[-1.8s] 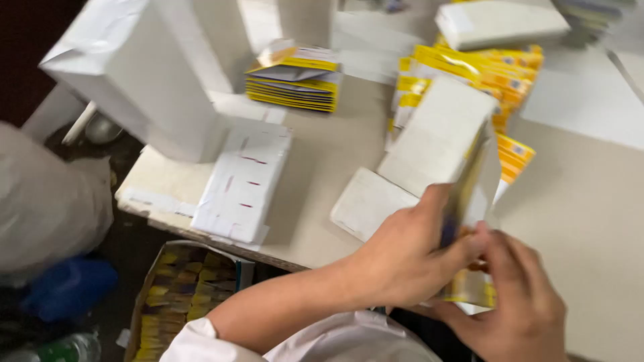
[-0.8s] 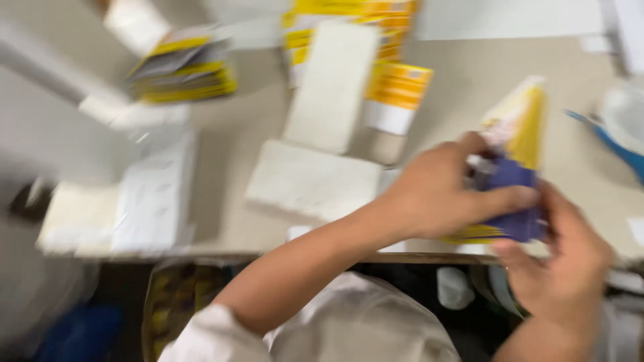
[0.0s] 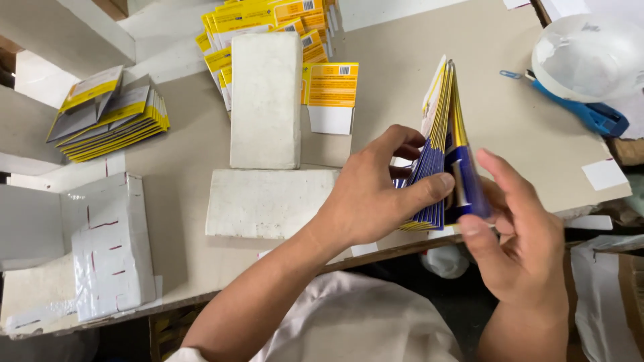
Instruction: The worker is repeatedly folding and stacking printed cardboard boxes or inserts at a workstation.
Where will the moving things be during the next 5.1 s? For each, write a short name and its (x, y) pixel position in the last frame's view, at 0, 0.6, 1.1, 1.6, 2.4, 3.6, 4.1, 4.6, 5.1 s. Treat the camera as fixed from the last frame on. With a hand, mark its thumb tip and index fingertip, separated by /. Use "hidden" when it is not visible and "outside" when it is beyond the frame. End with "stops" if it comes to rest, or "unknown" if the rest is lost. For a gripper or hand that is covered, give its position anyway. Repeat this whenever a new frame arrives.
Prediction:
long white wrapped block: (266, 101) (266, 101) (266, 101) (266, 101) (266, 101) (62, 169) (94, 252) (103, 268) (103, 268)
scuffed white wrapped block: (274, 203) (274, 203) (274, 203) (274, 203) (274, 203) (274, 203) (274, 203) (274, 203) (292, 202)
small bundle of blue and yellow LDI cartons: (445, 156) (459, 153) (423, 101) (69, 112) (90, 85) stops
thick bundle of yellow and blue flat cartons: hidden hidden (306, 246) (243, 285) (318, 173) (311, 64) (319, 84) (337, 79) (287, 50)
left hand: (449, 180)/(422, 141) (442, 165)/(430, 139) (253, 248)/(253, 212) (214, 327)/(211, 285) (272, 218)/(252, 173) (144, 201)/(28, 160) (147, 247)/(72, 235) (187, 228)/(105, 218) (323, 239)/(278, 182)
right hand: (453, 214)/(480, 160) (428, 214)/(478, 177) (484, 178)/(494, 158) (82, 76)/(77, 55) (404, 190)/(380, 149) (301, 66)/(274, 6) (304, 95)/(298, 52) (331, 90)/(320, 48) (283, 62)/(277, 3)

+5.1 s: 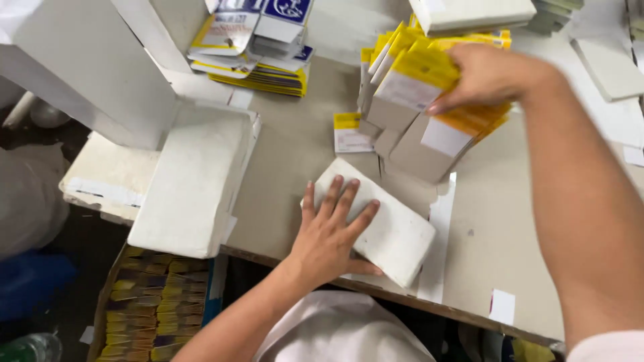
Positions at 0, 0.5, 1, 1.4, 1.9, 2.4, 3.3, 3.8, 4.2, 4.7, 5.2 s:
scuffed white wrapped block: (370, 221) (368, 220) (385, 186) (422, 198) stops
thick bundle of yellow and blue flat cartons: (438, 106) (431, 140) (567, 236) (557, 299) (548, 290) (548, 297) (527, 305) (594, 313) (592, 279) (581, 291) (584, 306)
left hand: (380, 269)/(375, 199) (379, 270)/(373, 199) (393, 234)/(383, 163) (511, 304)/(530, 186) (521, 316)/(558, 223) (506, 291)/(531, 205) (479, 102)/(478, 65) outside/(585, 253) (636, 255)/(601, 233) (569, 335)/(609, 231) (547, 336)/(627, 265)
right hand: (434, 113)/(452, 69) (427, 145)/(423, 118) (612, 267)/(609, 253) (506, 318)/(539, 281) (499, 305)/(554, 272) (499, 285)/(539, 271) (551, 311)/(564, 283) (520, 315)/(585, 287) (539, 296)/(582, 248) (505, 303)/(535, 283) outside/(559, 286)

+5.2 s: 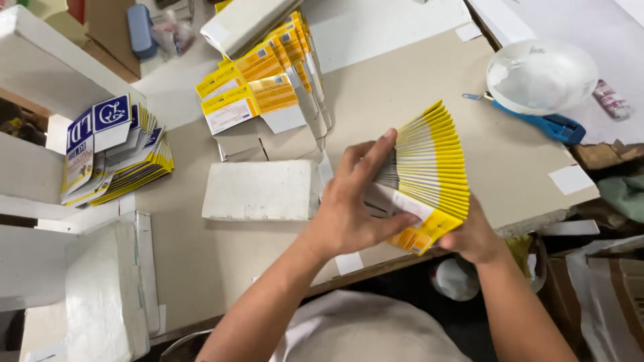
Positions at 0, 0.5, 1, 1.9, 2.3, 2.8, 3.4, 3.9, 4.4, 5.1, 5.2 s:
thick bundle of yellow and blue flat cartons: (421, 179) (424, 172) (430, 171) (403, 204) (405, 205) (402, 207) (431, 161) (419, 188) (422, 186) (432, 220) (428, 235)
left hand: (409, 223)/(395, 133) (425, 218)/(388, 133) (434, 203)/(395, 136) (514, 185)/(461, 140) (504, 193)/(455, 144) (483, 220)/(447, 146) (455, 197)/(425, 102) (408, 225)/(352, 157) (406, 232)/(351, 167) (390, 245)/(358, 194) (387, 269)/(359, 203)
right hand: (446, 239)/(422, 171) (508, 203)/(449, 121) (494, 167)/(467, 129) (408, 179)/(441, 136) (407, 179)/(454, 140) (408, 183)/(454, 151) (432, 191)/(466, 126) (533, 186)/(526, 134) (515, 153)/(490, 151) (532, 206)/(501, 185) (522, 245)/(487, 225)

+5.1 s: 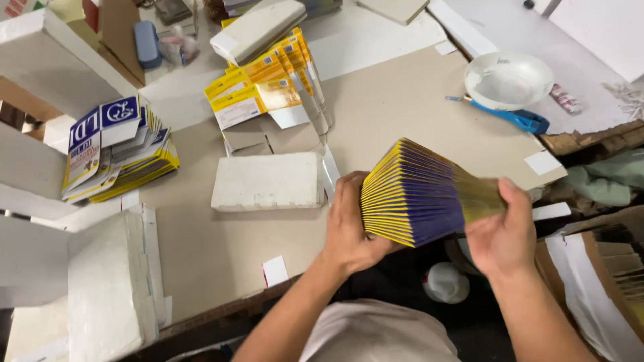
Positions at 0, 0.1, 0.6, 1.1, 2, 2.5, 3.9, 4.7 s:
thick bundle of yellow and blue flat cartons: (428, 196) (425, 207) (361, 269) (365, 257) (361, 238) (372, 229) (386, 144) (377, 153)
left hand: (392, 219)/(362, 176) (393, 237)/(365, 179) (382, 271)/(345, 242) (353, 258)/(338, 248) (374, 255)/(338, 234) (376, 255)/(333, 224) (405, 181)/(347, 131) (398, 161)/(350, 152)
right hand: (508, 178)/(482, 165) (503, 213)/(473, 199) (376, 230)/(368, 228) (389, 234)/(377, 230) (386, 226)/(383, 208) (393, 248)/(395, 197) (366, 189)/(401, 114) (380, 200)/(394, 144)

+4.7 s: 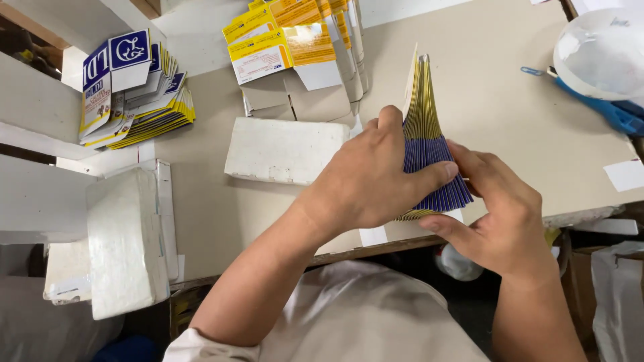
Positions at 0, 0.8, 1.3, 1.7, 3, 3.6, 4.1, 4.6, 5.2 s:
thick bundle of yellow and blue flat cartons: (427, 153) (426, 155) (437, 153) (447, 157) (244, 305) (212, 328) (398, 174) (439, 161) (450, 154)
small bundle of blue and yellow LDI cartons: hidden hidden hidden hidden (209, 71) (88, 138) (115, 115) stops
left hand: (454, 172)/(389, 142) (446, 163)/(398, 135) (443, 166)/(400, 133) (444, 164)/(410, 141) (208, 331)/(207, 282) outside/(177, 325) (404, 197)/(378, 151) (450, 181)/(426, 125) (437, 163)/(424, 125)
right hand: (418, 217)/(452, 144) (465, 192)/(465, 149) (455, 203)/(482, 138) (431, 220)/(476, 162) (221, 80)/(185, 25) (130, 134)/(142, 136) (388, 239)/(405, 176) (431, 222)/(466, 161) (459, 207)/(476, 172)

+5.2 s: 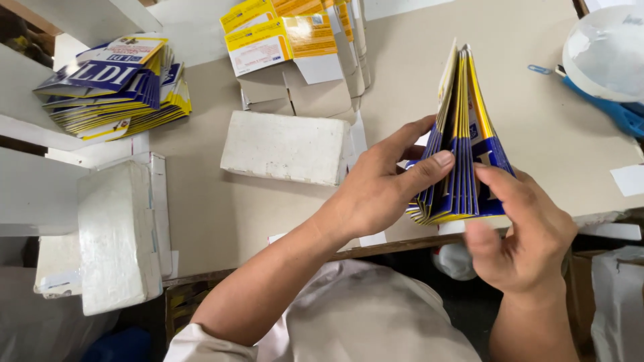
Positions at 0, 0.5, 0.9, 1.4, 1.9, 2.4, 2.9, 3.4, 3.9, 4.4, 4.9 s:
thick bundle of yellow and blue flat cartons: (461, 151) (401, 157) (288, 241) (261, 235) (366, 140) (314, 38) (302, 50) (300, 56) (307, 56) (314, 67) (384, 68)
small bundle of blue and yellow LDI cartons: hidden (479, 157) (271, 120) (52, 81) (84, 79) stops
left hand: (448, 159)/(434, 120) (393, 183)/(388, 132) (245, 267)/(245, 235) (228, 279)/(223, 247) (297, 212)/(284, 182) (227, 44)/(218, 65) (270, 74)/(250, 72) (259, 57)/(211, 65) (280, 50)/(260, 55) (282, 66)/(286, 68) (338, 104)/(309, 61)
right hand: (469, 207)/(487, 171) (459, 220)/(515, 189) unknown

